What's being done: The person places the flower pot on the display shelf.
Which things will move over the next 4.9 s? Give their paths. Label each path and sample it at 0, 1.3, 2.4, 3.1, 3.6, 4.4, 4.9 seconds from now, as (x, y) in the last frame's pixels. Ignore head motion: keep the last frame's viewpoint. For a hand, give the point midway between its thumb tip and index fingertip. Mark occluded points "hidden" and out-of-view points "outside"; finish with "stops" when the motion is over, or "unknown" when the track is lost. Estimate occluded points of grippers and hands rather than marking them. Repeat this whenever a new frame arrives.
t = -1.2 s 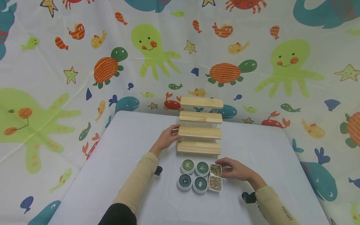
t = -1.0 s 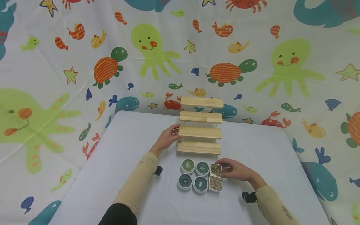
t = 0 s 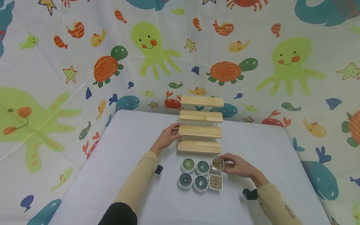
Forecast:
square white flower pot: (218, 164) (222, 138) (215, 116) (206, 109) (201, 104) (198, 97) (197, 97)
right hand: (217, 165) (221, 137) (215, 114) (206, 106) (201, 100) (198, 94) (198, 94)

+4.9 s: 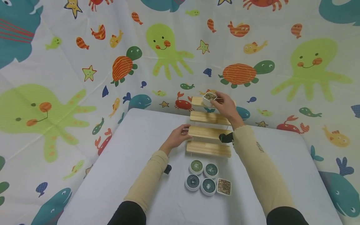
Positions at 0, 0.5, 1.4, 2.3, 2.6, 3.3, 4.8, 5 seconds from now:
square white flower pot: (224, 187) (224, 187) (224, 187) (224, 187) (224, 187) (226, 185) (230, 155) (232, 146)
right hand: (211, 96) (216, 108) (222, 137) (222, 165) (222, 175) (220, 186) (226, 156) (228, 146)

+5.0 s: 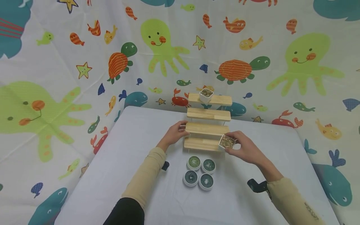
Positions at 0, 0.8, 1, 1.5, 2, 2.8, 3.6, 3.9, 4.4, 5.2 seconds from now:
square white flower pot: (227, 142) (229, 126) (229, 123) (228, 116) (227, 108) (226, 100) (224, 97) stops
right hand: (223, 143) (226, 124) (226, 120) (225, 113) (224, 105) (223, 97) (221, 94) (221, 93) (221, 93) (231, 105)

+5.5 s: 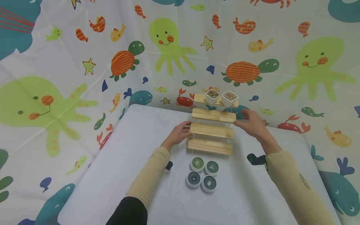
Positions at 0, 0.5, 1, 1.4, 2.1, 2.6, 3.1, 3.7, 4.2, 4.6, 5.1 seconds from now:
round white pot with dark green succulent: (212, 167) (212, 167) (212, 167) (212, 167) (212, 167) (212, 167) (212, 167) (212, 167) (212, 168) (213, 165) (214, 156)
right hand: (236, 116) (227, 135) (221, 147) (217, 155) (215, 160) (212, 165) (208, 167) (207, 168) (207, 168) (208, 165) (210, 156)

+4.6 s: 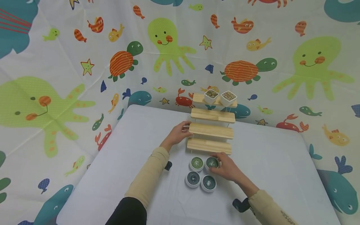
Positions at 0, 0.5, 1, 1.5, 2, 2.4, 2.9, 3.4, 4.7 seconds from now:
round white pot with dark green succulent: (212, 164) (213, 155) (217, 140) (220, 133) (219, 128) (220, 127) (218, 121) (214, 117) (210, 113)
right hand: (207, 164) (209, 155) (213, 139) (216, 130) (216, 125) (217, 124) (214, 118) (210, 115) (206, 110)

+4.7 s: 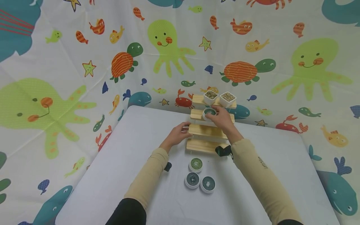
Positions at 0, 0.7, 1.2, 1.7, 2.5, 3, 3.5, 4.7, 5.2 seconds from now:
round white pot with blue-green succulent: (208, 184) (208, 184) (208, 184) (208, 184) (208, 184) (208, 184) (210, 182) (212, 178) (216, 167)
right hand: (206, 110) (206, 109) (214, 116) (216, 144) (207, 180) (207, 181) (206, 184) (208, 180) (212, 168)

